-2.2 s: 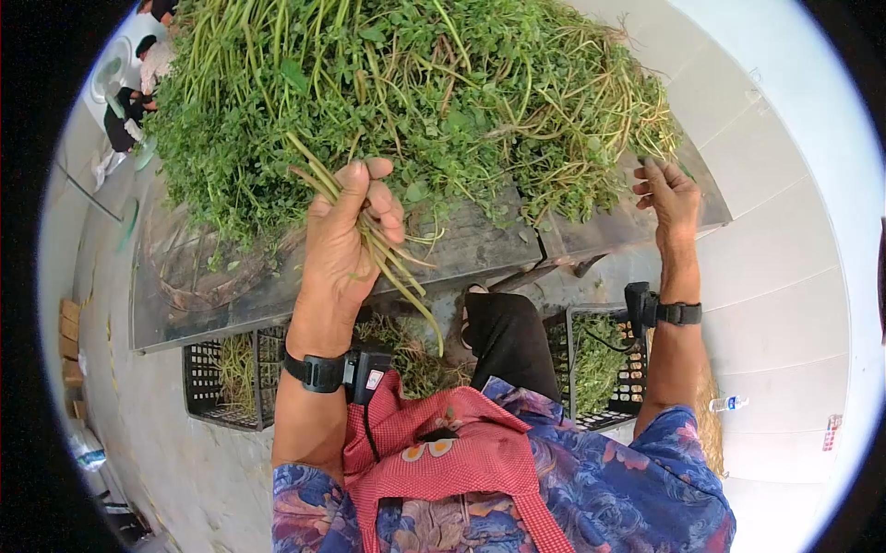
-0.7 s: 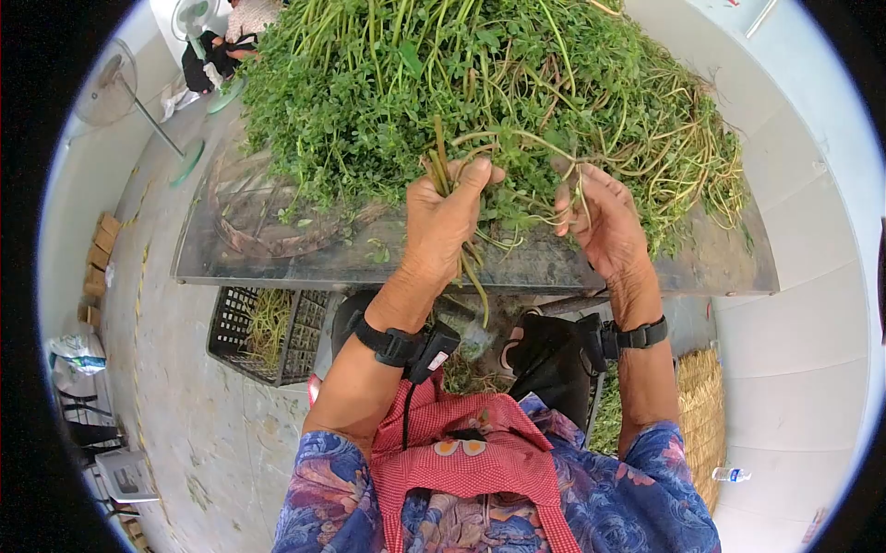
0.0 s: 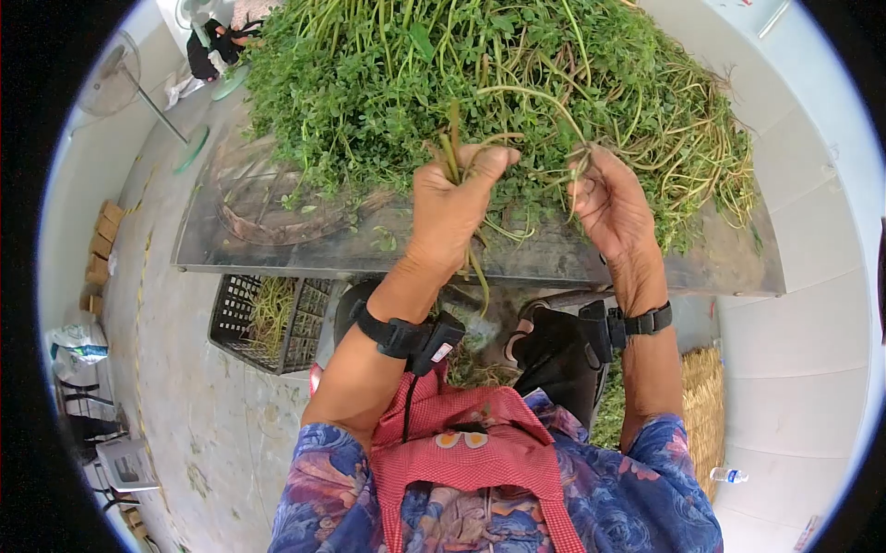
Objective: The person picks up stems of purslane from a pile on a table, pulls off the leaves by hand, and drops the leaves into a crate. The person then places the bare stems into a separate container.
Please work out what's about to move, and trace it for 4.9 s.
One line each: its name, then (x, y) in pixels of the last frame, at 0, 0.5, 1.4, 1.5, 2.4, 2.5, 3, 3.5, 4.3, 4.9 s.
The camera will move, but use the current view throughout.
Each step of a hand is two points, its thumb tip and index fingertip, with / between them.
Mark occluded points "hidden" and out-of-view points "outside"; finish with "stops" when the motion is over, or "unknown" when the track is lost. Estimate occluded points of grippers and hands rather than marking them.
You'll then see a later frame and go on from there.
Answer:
bunch of bare purslane stems: (462, 198) (471, 203) (486, 203) (487, 204) (409, 190) (406, 190) (435, 197) (447, 199) (441, 192) (463, 203)
long curved purslane stem: (570, 122) (555, 125) (540, 127) (543, 121) (505, 141) (499, 139) (525, 161) (541, 173) (521, 142) (546, 158)
purslane stem offcut: hidden hidden hidden hidden (647, 180) (573, 260) hidden hidden hidden hidden
left hand: (495, 150)/(503, 159) (515, 161)/(519, 152) (528, 175)/(522, 158) (527, 176)/(520, 160) (408, 123)/(432, 132) (406, 122)/(430, 131) (442, 133)/(465, 148) (468, 141)/(488, 155) (453, 136)/(469, 147) (475, 151)/(494, 163)
right hand: (601, 147)/(584, 152) (569, 139)/(559, 147) (548, 142)/(542, 142) (549, 144)/(544, 142) (662, 218)/(645, 206) (607, 286)/(596, 274) (553, 222)/(548, 200) (519, 199)/(534, 178) (573, 198)/(559, 190) (528, 178)/(526, 151)

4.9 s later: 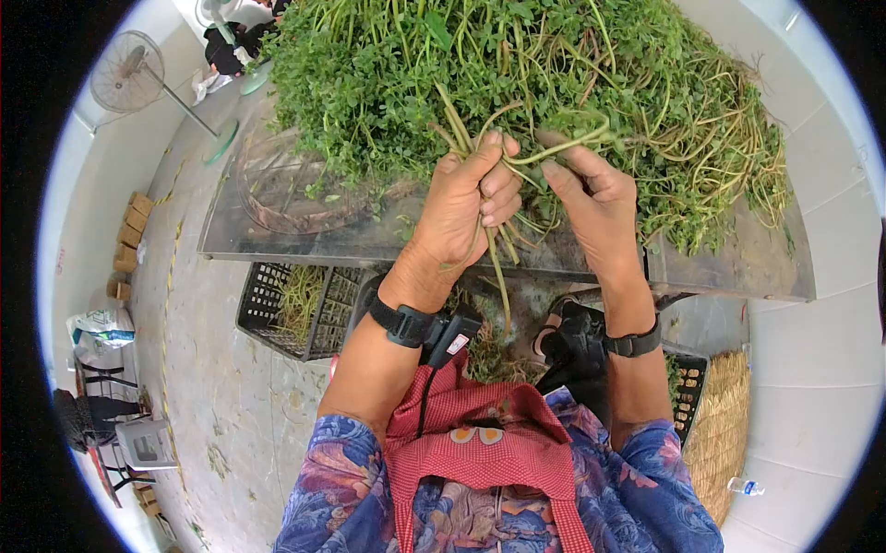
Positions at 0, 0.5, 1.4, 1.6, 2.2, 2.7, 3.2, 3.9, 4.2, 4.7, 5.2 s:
bunch of bare purslane stems: (482, 191) (473, 189) (463, 183) (467, 182) (459, 183) (479, 191) (480, 191) (467, 195) stops
long curved purslane stem: (568, 145) (547, 145) (548, 151) (552, 155) (550, 205) (545, 264) (546, 256) (531, 245) (537, 241) (540, 223) (537, 219)
left hand: (493, 137)/(513, 150) (478, 129)/(498, 146) (454, 122)/(472, 144) (460, 123)/(483, 146) (446, 120)/(464, 141) (475, 125)/(494, 158) (474, 127)/(495, 161) (462, 128)/(472, 143) (454, 127)/(467, 143) (451, 123)/(474, 142) (444, 124)/(466, 141)
right hand: (549, 165)/(548, 138) (580, 148)/(566, 163) (645, 161)/(624, 153) (601, 182)/(612, 157) (663, 152)/(652, 149) (568, 214)/(557, 202) (567, 188)/(562, 199) (540, 271)/(538, 262) (544, 266)/(538, 265) (564, 248)/(574, 253) (575, 226)/(561, 215)

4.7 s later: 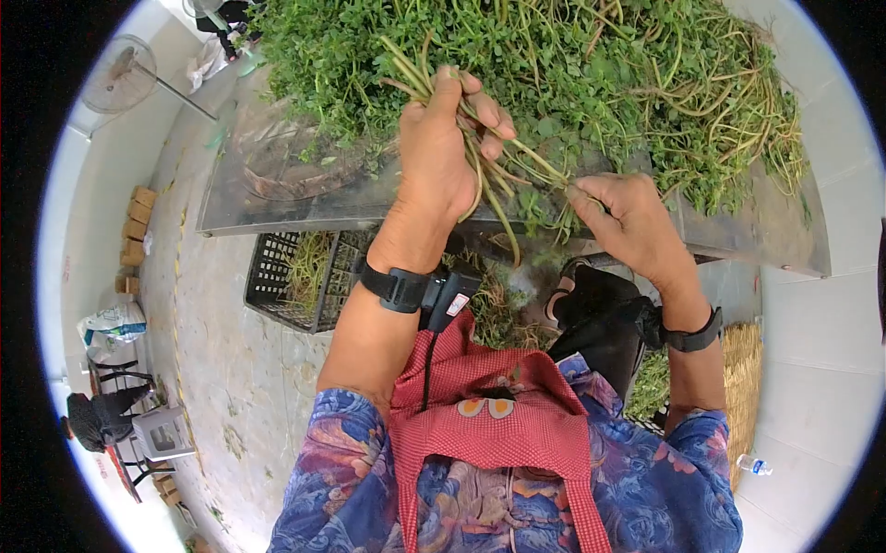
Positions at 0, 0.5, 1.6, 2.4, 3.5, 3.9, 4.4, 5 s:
bunch of bare purslane stems: (464, 137) (464, 142) (474, 142) (474, 151) (493, 166) (498, 155) (484, 143) (487, 146)
branched purslane stem: hidden hidden hidden hidden hidden (686, 111) (587, 62) (553, 91)
left hand: (445, 68)/(472, 87) (438, 71)/(464, 87) (479, 75)/(489, 102) (470, 72)/(488, 117) (486, 85)/(499, 128) (504, 81)/(506, 129) (512, 77)/(531, 92) (536, 90)/(537, 87)
right hand: (575, 200)/(586, 206) (587, 175)/(571, 164) (617, 119)/(628, 113) (682, 186)/(668, 184) (728, 211)/(729, 202) (688, 114)/(690, 93) (586, 84)/(590, 92) (568, 94)/(565, 90)

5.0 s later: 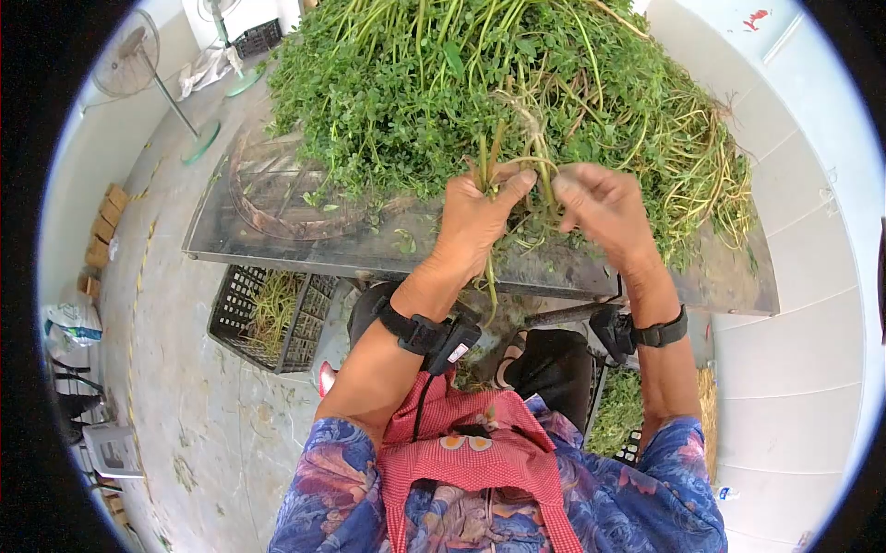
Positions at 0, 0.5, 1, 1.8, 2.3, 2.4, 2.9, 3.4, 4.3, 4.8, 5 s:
bunch of bare purslane stems: (487, 217) (499, 220) (478, 215) (478, 212) (476, 213) (477, 213) (468, 208) (475, 213) (467, 208) (471, 216) (473, 215)
branched purslane stem: (545, 177) (565, 190) (505, 211) (519, 205) (525, 209) (526, 213) (538, 190) (538, 185) (524, 196) (528, 198) (537, 206)
left hand: (533, 175)/(532, 171) (547, 191)/(551, 193) (493, 161)/(499, 170) (490, 156)/(509, 163) (520, 172)/(517, 168) (516, 171)/(516, 173) (480, 152)/(493, 157) (482, 156)/(499, 162) stops
right hand: (559, 182)/(554, 176) (556, 146)/(550, 147) (513, 233)/(501, 224) (516, 210)/(511, 202) (517, 186)/(512, 195) (519, 182)/(513, 193) (597, 159)/(585, 153) (557, 213)/(543, 212) (615, 240)/(597, 240) (589, 217)/(570, 214) (590, 201)/(567, 202)

